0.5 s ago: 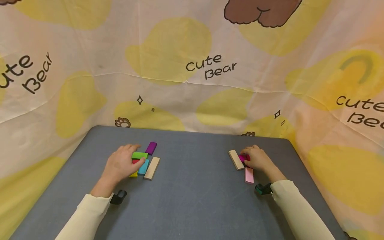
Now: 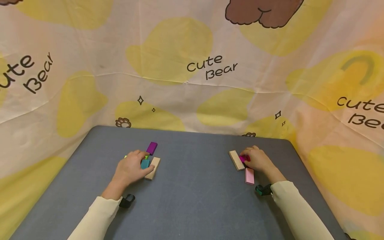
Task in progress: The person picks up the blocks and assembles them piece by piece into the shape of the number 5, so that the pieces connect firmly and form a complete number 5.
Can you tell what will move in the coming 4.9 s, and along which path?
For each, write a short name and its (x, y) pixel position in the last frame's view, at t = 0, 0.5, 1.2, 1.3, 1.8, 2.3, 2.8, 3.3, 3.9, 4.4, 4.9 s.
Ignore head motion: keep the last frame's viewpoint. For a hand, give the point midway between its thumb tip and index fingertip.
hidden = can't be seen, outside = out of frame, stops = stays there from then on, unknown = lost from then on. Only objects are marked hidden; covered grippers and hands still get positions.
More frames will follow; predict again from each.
small magenta square block: (243, 159) (243, 155) (226, 148) (222, 148) (213, 148) (209, 148) stops
long plain wooden block: (154, 167) (154, 167) (154, 167) (154, 167) (154, 167) (154, 167) (158, 165) (165, 159) (181, 150) (192, 147) (196, 148)
left hand: (147, 161) (150, 162) (152, 161) (153, 162) (153, 162) (154, 163) (159, 162) (167, 157) (182, 150) (194, 147) (198, 149)
right hand: (240, 160) (241, 156) (223, 148) (220, 148) (211, 148) (207, 148) stops

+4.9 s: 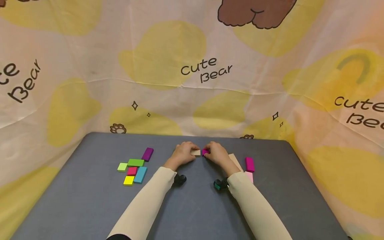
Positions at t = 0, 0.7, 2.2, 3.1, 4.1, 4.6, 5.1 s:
purple rectangular block: (148, 154) (148, 154) hidden (149, 152) (150, 151) (160, 150) (172, 152)
left hand: (194, 153) (197, 153) (170, 149) (151, 150) (151, 151) (161, 151) (173, 153)

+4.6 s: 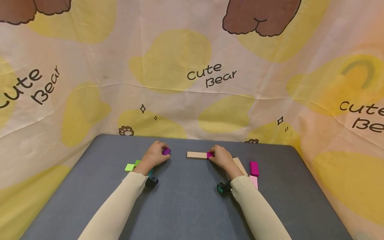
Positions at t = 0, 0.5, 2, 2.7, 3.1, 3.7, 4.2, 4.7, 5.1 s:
purple rectangular block: (166, 152) (177, 154) (180, 157) stops
left hand: (167, 153) (178, 155) (177, 159) (180, 158) (180, 158) (172, 160) (157, 173) (150, 176) (148, 177)

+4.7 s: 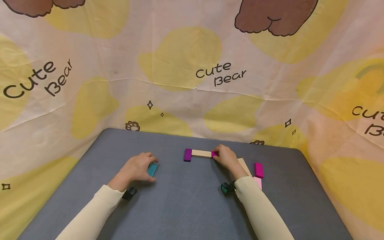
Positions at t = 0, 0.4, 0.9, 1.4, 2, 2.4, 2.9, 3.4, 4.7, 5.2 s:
blue rectangular block: (152, 169) (152, 170) (152, 169) (164, 169) (181, 169) (184, 169) stops
left hand: (155, 172) (153, 172) (153, 172) (166, 170) (183, 170) (186, 170) (182, 171) stops

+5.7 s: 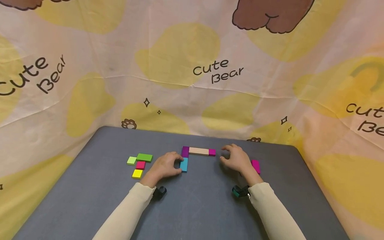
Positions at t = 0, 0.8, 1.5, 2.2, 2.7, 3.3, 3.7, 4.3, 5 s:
long plain wooden block: (240, 163) (239, 162) (238, 162) (228, 162) (213, 166) (197, 173) stops
right hand: (219, 154) (234, 159) (235, 162) (225, 163) (211, 167) (196, 173) (194, 174) stops

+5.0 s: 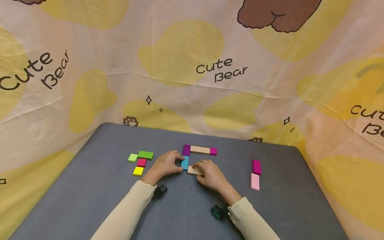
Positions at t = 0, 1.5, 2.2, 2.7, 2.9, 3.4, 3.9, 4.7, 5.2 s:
light pink rectangular block: (255, 182) (255, 182) (255, 182) (254, 181) (255, 181) (254, 182) (245, 179) (220, 178) (213, 179)
right hand: (193, 172) (214, 170) (241, 176) (250, 180) (250, 180) (250, 182) (241, 179) (217, 180) (210, 180)

